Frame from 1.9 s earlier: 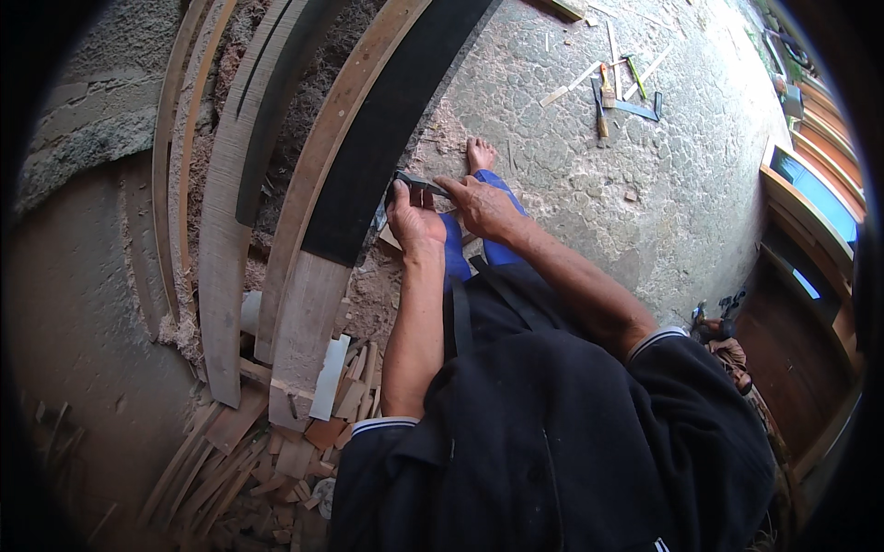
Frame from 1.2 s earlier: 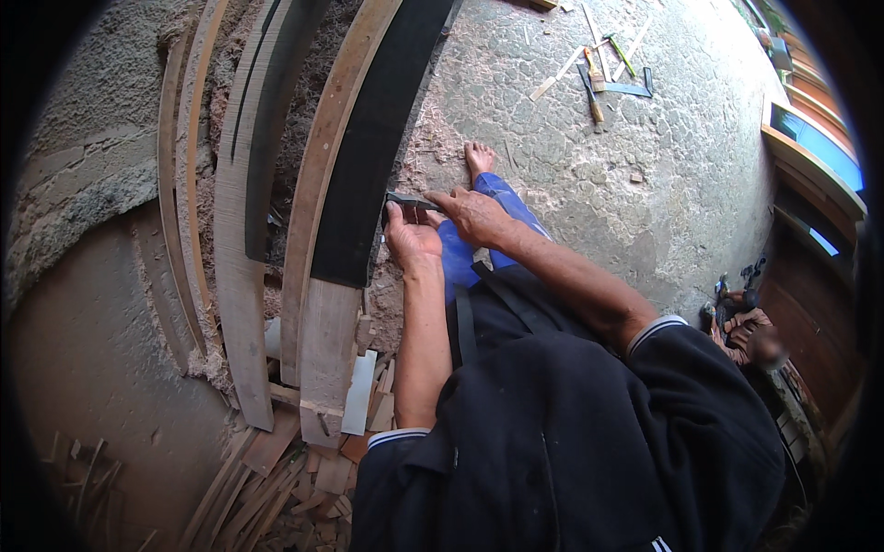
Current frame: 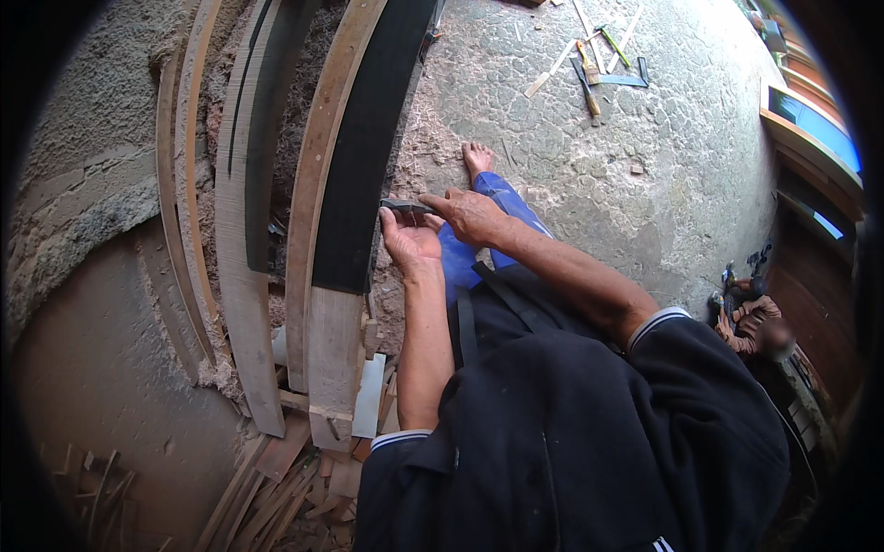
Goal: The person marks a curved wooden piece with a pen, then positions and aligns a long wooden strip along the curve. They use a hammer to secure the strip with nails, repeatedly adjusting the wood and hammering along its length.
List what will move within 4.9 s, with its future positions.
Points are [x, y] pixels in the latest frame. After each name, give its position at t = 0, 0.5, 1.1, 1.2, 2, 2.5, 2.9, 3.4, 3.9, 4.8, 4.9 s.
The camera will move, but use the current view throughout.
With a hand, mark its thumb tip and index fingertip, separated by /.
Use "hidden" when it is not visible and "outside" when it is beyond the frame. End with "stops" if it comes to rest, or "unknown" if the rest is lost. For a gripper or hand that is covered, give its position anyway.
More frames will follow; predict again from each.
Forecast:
dark slim marking tool: [407, 207] [411, 192] [414, 178] [414, 178] [412, 180] [417, 160] [418, 157] [418, 156] [418, 157] [427, 118] [428, 115]
left hand: [377, 207]/[388, 200] [382, 191]/[391, 181] [385, 179]/[393, 173] [384, 179]/[392, 173] [381, 180]/[391, 171] [385, 159]/[398, 152] [384, 157]/[394, 150] [386, 157]/[394, 151] [385, 157]/[395, 153] [394, 116]/[407, 111] [395, 112]/[408, 108]
right hand: [440, 220]/[424, 196] [447, 204]/[428, 182] [446, 203]/[430, 170] [447, 204]/[429, 169] [447, 200]/[428, 171] [456, 173]/[435, 152] [455, 170]/[434, 149] [455, 170]/[430, 148] [457, 172]/[431, 150] [466, 132]/[446, 114] [467, 129]/[448, 112]

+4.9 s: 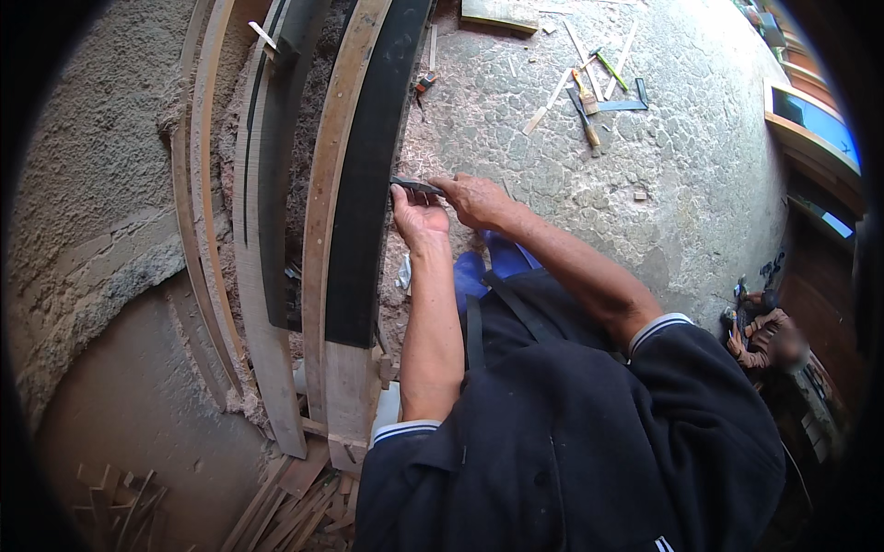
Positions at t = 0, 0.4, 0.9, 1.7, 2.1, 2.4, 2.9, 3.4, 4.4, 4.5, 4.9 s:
dark slim marking tool: [417, 186] [420, 181] [421, 180] [418, 176] [417, 175] [418, 176] [421, 170] [423, 162] [425, 152] stops
left hand: [387, 185]/[399, 179] [391, 183]/[402, 179] [392, 184]/[401, 179] [386, 177]/[397, 174] [386, 179]/[397, 174] [385, 178]/[396, 173] [393, 172]/[402, 163] [394, 164]/[405, 156] [395, 155]/[404, 153] stops
right hand: [453, 200]/[435, 182] [458, 189]/[439, 173] [460, 190]/[440, 174] [453, 183]/[433, 167] [451, 183]/[430, 168] [460, 187]/[434, 169] [456, 184]/[436, 165] [459, 174]/[439, 154] [465, 160]/[440, 143] stops

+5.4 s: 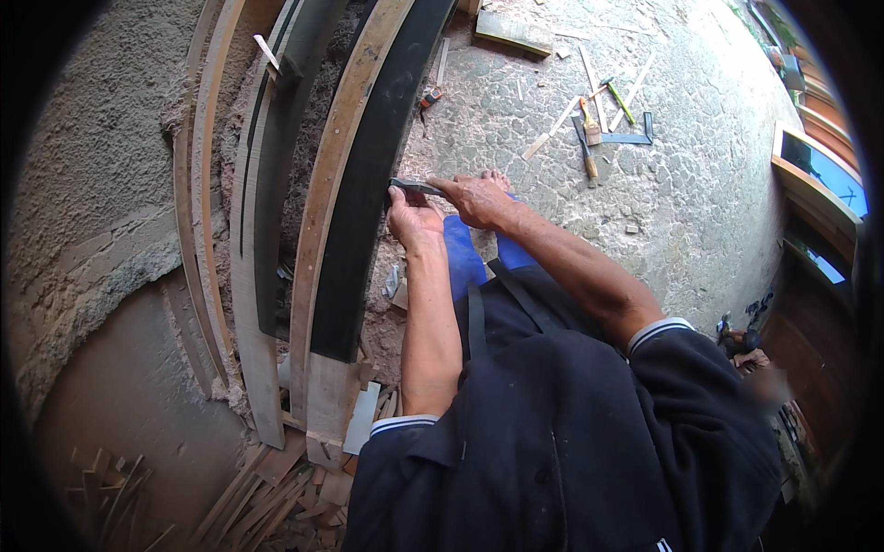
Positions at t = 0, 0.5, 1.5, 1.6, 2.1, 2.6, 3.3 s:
dark slim marking tool: [417, 188] [417, 188] [434, 147] [435, 138] [450, 108] [455, 83] [453, 83]
left hand: [387, 189]/[395, 177] [389, 187]/[398, 179] [404, 146]/[414, 137] [407, 139]/[416, 130] [425, 104]/[429, 100] [426, 87]/[434, 80] [422, 88]/[428, 81]
right hand: [452, 204]/[431, 182] [453, 204]/[430, 181] [466, 162]/[449, 141] [467, 155]/[451, 134] [479, 122]/[465, 105] [488, 91]/[470, 79] [491, 92]/[472, 79]

